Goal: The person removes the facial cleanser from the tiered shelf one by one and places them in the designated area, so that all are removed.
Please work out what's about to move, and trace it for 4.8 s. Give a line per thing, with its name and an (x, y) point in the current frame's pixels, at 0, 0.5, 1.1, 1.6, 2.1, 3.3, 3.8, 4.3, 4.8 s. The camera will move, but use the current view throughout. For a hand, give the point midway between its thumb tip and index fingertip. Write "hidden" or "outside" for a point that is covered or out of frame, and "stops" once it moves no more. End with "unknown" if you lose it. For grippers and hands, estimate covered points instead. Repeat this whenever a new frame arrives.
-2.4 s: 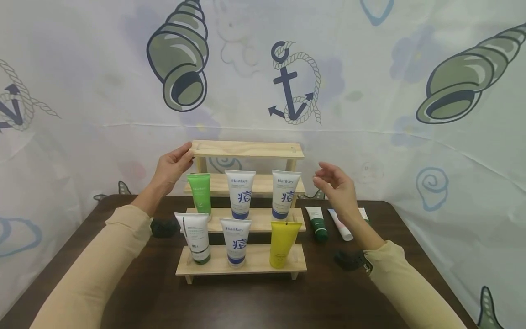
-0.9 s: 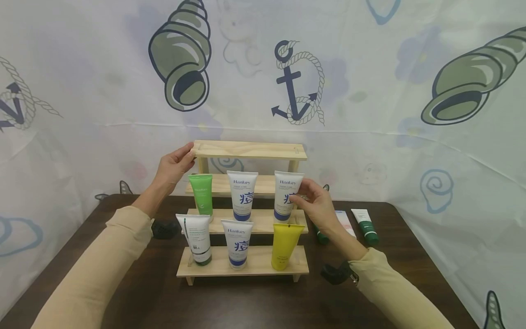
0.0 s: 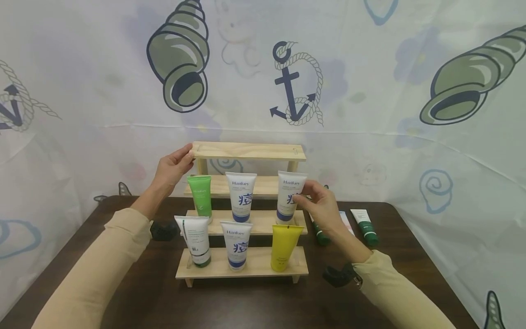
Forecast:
white Hankey tube with blue band: (289, 196) (304, 188) (332, 193) (350, 218) (372, 249) (390, 279) stops
right hand: (287, 192) (304, 183) (331, 187) (349, 207) (367, 234) (383, 262) stops

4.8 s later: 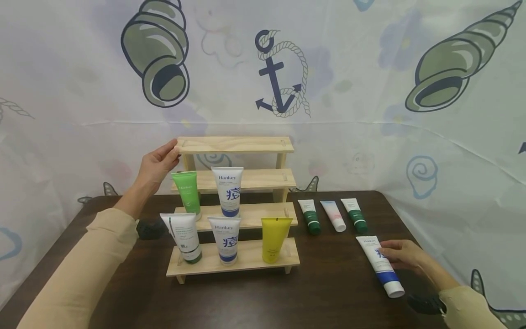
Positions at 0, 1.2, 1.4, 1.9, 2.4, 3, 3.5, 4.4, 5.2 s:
white Hankey tube with blue band: (229, 191) (229, 191) (229, 191) (229, 191) (230, 191) (230, 191) (231, 191) (268, 171) (337, 200)
right hand: (372, 248) (295, 177) (271, 176) (238, 175) (229, 176) (227, 181) (228, 181) (270, 159) (337, 185)

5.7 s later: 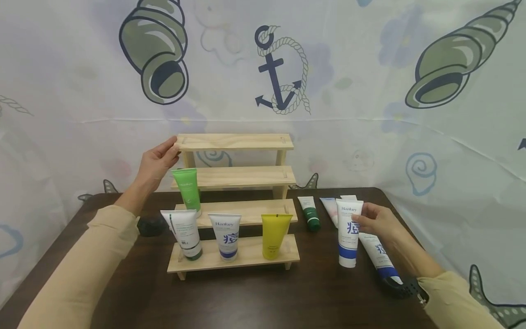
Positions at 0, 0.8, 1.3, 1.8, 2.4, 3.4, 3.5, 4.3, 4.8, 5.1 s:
white Hankey tube with blue band: (348, 233) (352, 252) (350, 255) stops
right hand: (344, 214) (344, 232) (342, 236) (343, 237) (344, 238) (347, 221) (345, 211) (254, 168) (205, 178) (191, 177)

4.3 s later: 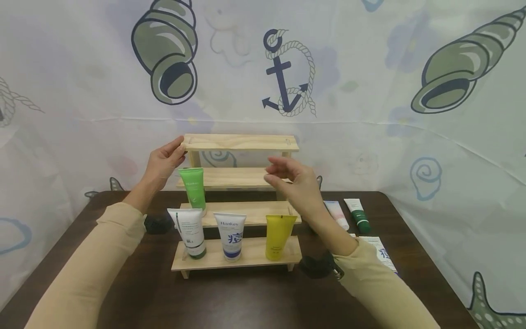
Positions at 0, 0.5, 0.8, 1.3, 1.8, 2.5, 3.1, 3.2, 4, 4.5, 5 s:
light green tube: (194, 189) (194, 189) (194, 189) (195, 189) (195, 190) (196, 190) (204, 181) (206, 179) (262, 159) (312, 167) (332, 207)
right hand: (260, 169) (211, 178) (198, 176) (195, 176) (192, 176) (193, 178) (202, 169) (205, 167) (267, 148) (317, 156) (334, 191)

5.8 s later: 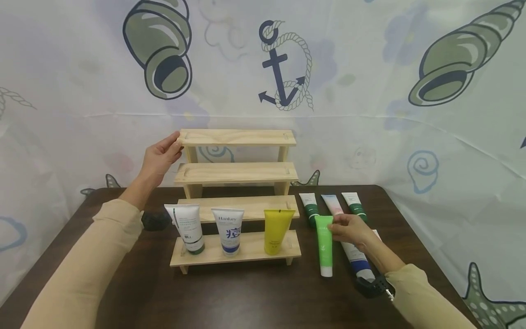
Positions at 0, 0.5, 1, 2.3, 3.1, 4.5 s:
right hand: (321, 225) (320, 230) (317, 232) (317, 233) (320, 225) (294, 210)

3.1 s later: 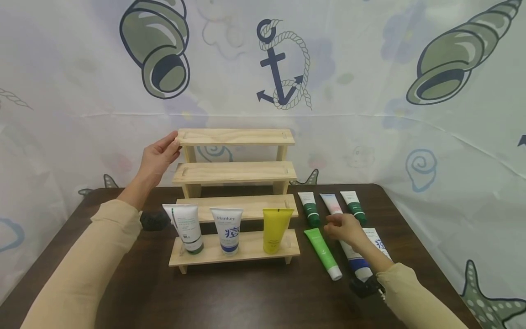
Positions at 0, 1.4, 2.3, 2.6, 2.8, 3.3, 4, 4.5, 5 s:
yellow tube: (275, 230) (275, 230) (274, 231) (274, 231) (274, 231) (285, 229) (355, 275) (400, 314) outside
right hand: (319, 224) (292, 209) (278, 215) (277, 217) (277, 219) (291, 215) (354, 253) (390, 286) (401, 302)

